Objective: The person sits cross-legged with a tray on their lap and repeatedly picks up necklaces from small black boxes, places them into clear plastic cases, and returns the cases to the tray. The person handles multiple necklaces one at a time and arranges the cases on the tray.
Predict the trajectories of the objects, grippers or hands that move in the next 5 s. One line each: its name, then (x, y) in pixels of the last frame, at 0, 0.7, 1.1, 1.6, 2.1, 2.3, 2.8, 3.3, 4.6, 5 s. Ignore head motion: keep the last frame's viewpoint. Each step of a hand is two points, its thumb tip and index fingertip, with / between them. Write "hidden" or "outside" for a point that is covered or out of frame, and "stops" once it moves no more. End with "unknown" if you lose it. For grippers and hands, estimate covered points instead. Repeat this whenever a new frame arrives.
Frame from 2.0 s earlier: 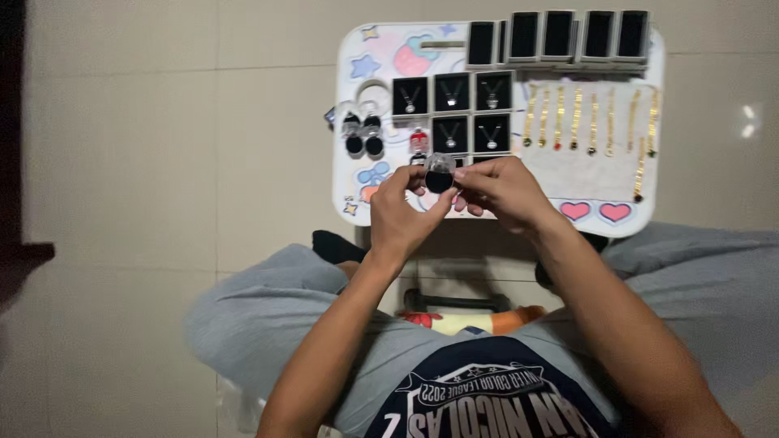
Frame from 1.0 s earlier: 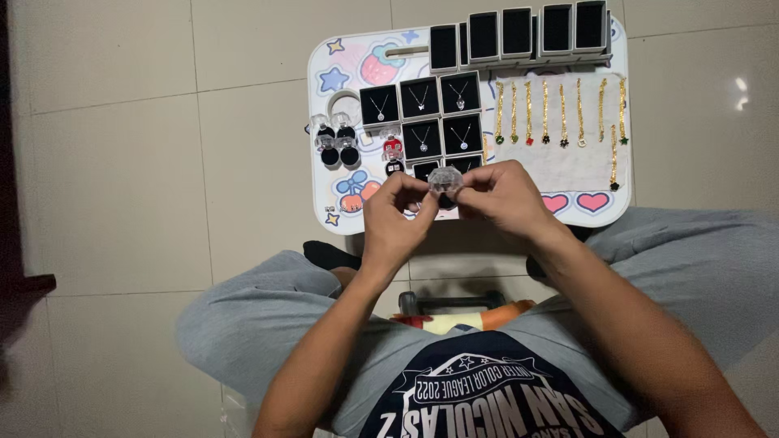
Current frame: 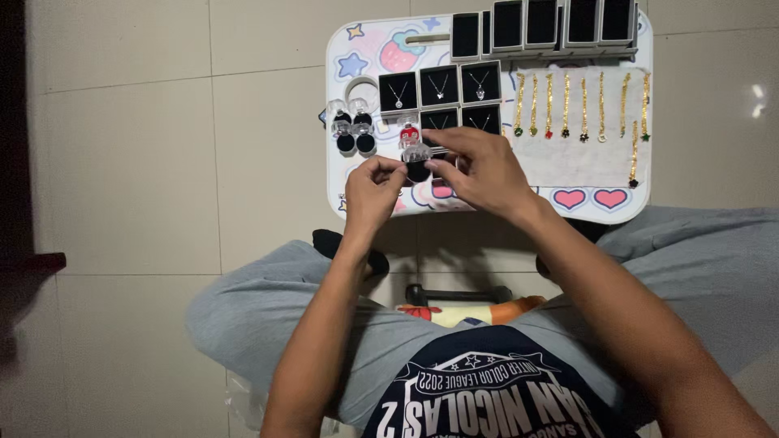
clear round case with black insert: (417, 164) (392, 158) (395, 158) (393, 156) (391, 185) stops
left hand: (403, 168)/(404, 168) (384, 160)/(384, 152) (385, 159)/(386, 153) (385, 159)/(386, 153) (367, 162)/(367, 158) (363, 178)/(362, 169) (393, 199)/(389, 179) (392, 192)/(391, 171) (482, 185)/(503, 193) (486, 184)/(509, 189)
right hand: (432, 169)/(430, 137) (417, 183)/(411, 164) (417, 207)/(403, 166) (414, 204)/(405, 162) (415, 195)/(402, 167) (419, 197)/(413, 183) (409, 195)/(412, 185) (406, 190)/(407, 183) (523, 214)/(516, 189) (522, 202)/(515, 187)

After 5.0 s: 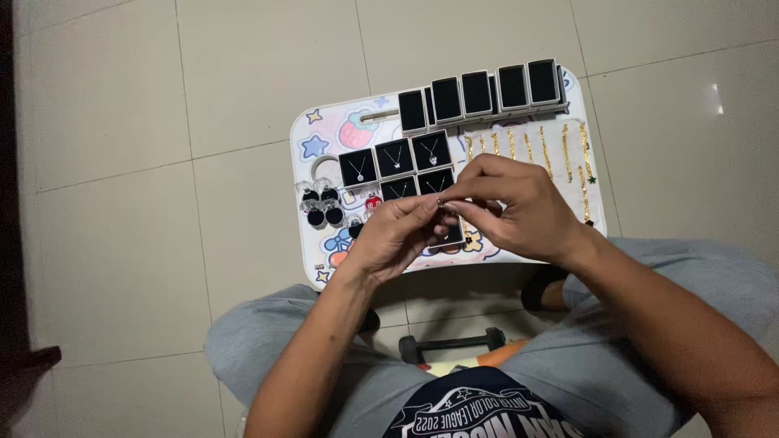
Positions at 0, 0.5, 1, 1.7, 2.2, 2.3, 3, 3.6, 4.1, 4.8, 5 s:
left hand: (431, 201)/(453, 204) (432, 205)/(455, 209) (431, 204)/(453, 205) (433, 205)/(454, 205) (435, 205)/(455, 209) (433, 205)/(454, 207) (431, 201)/(451, 207) (432, 204)/(448, 209) (434, 203)/(441, 212) (431, 200)/(436, 207) (428, 200)/(437, 204)

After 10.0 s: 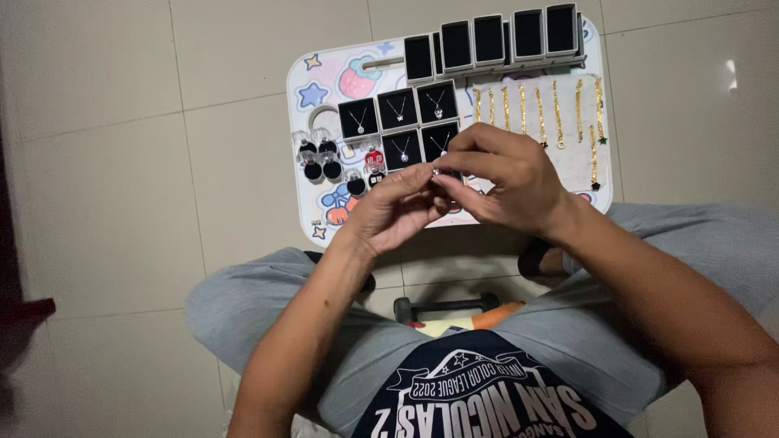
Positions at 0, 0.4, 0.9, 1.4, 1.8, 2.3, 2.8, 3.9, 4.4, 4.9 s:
clear round case with black insert: (355, 184) (355, 184) (355, 184) (348, 167) (347, 161) (376, 154) (405, 134) (404, 123) (402, 124) (387, 134)
small silver stud earring: (435, 173) (413, 175) (387, 181) (389, 175) (387, 170) (437, 176) (438, 172) (423, 163) (422, 163) (414, 165)
left hand: (421, 166)/(440, 174) (347, 163)/(362, 159) (374, 197)/(353, 176) (388, 184)/(371, 166) (386, 176)/(366, 163) (425, 190)/(407, 168) (434, 187)/(412, 162) (426, 179)/(407, 156) (426, 180)/(403, 154) (420, 179)/(397, 155)
right hand: (438, 179)/(437, 162) (421, 182)/(417, 167) (388, 188)/(389, 178) (393, 178)/(393, 169) (388, 177)/(391, 167) (441, 182)/(441, 168) (444, 179)/(442, 163) (437, 171)/(435, 153) (431, 172)/(425, 159) (439, 151)/(437, 141)

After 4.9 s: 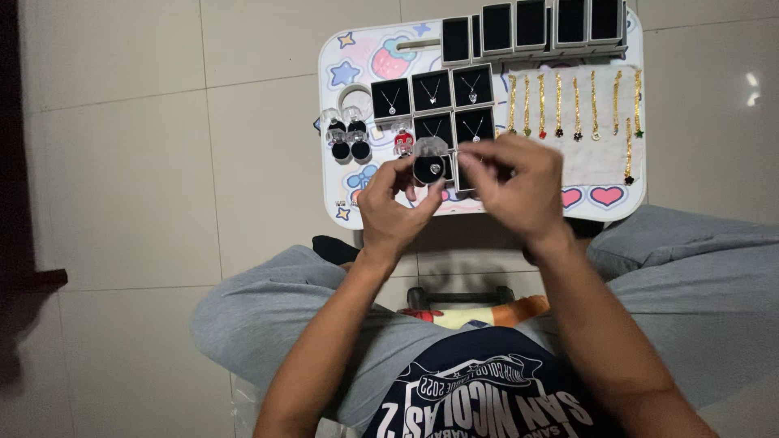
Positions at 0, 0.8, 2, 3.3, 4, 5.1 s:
clear round case with black insert: (430, 163) (373, 160) (380, 162) hidden (368, 182) (368, 182)
small silver stud earring: (435, 169) (376, 164) (383, 164) hidden (360, 207) hidden
left hand: (440, 184)/(418, 158) (384, 171)/(364, 153) (390, 179)/(369, 161) (384, 152)/(395, 142) (475, 146)/(475, 114) (464, 147)/(464, 125)
right hand: (463, 158)/(462, 148) (374, 153)/(371, 143) (420, 178)/(417, 165) (400, 154)/(400, 149) (493, 126)/(477, 122) (492, 120)/(465, 129)

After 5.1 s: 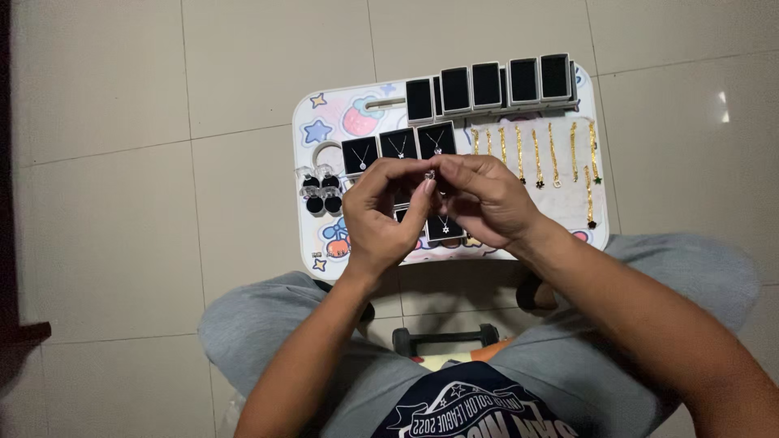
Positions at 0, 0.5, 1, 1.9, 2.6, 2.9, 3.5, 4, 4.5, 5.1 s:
small silver stud earring: (430, 175) (441, 182) (445, 185) (450, 189) (442, 192) (440, 176) (436, 175) (441, 176) stops
left hand: (428, 184)/(427, 166) (443, 196)/(439, 171) (440, 194)/(443, 184) (443, 198)/(446, 182) (455, 206)/(437, 190) (440, 186)/(438, 176) (428, 180)/(439, 167) stops
right hand: (451, 162)/(429, 169) (451, 172)/(434, 175) (451, 182)/(446, 193) (457, 180)/(451, 190) (449, 180)/(442, 190) (446, 169)/(441, 178) (452, 181)/(444, 171) (452, 185)/(453, 177) stops

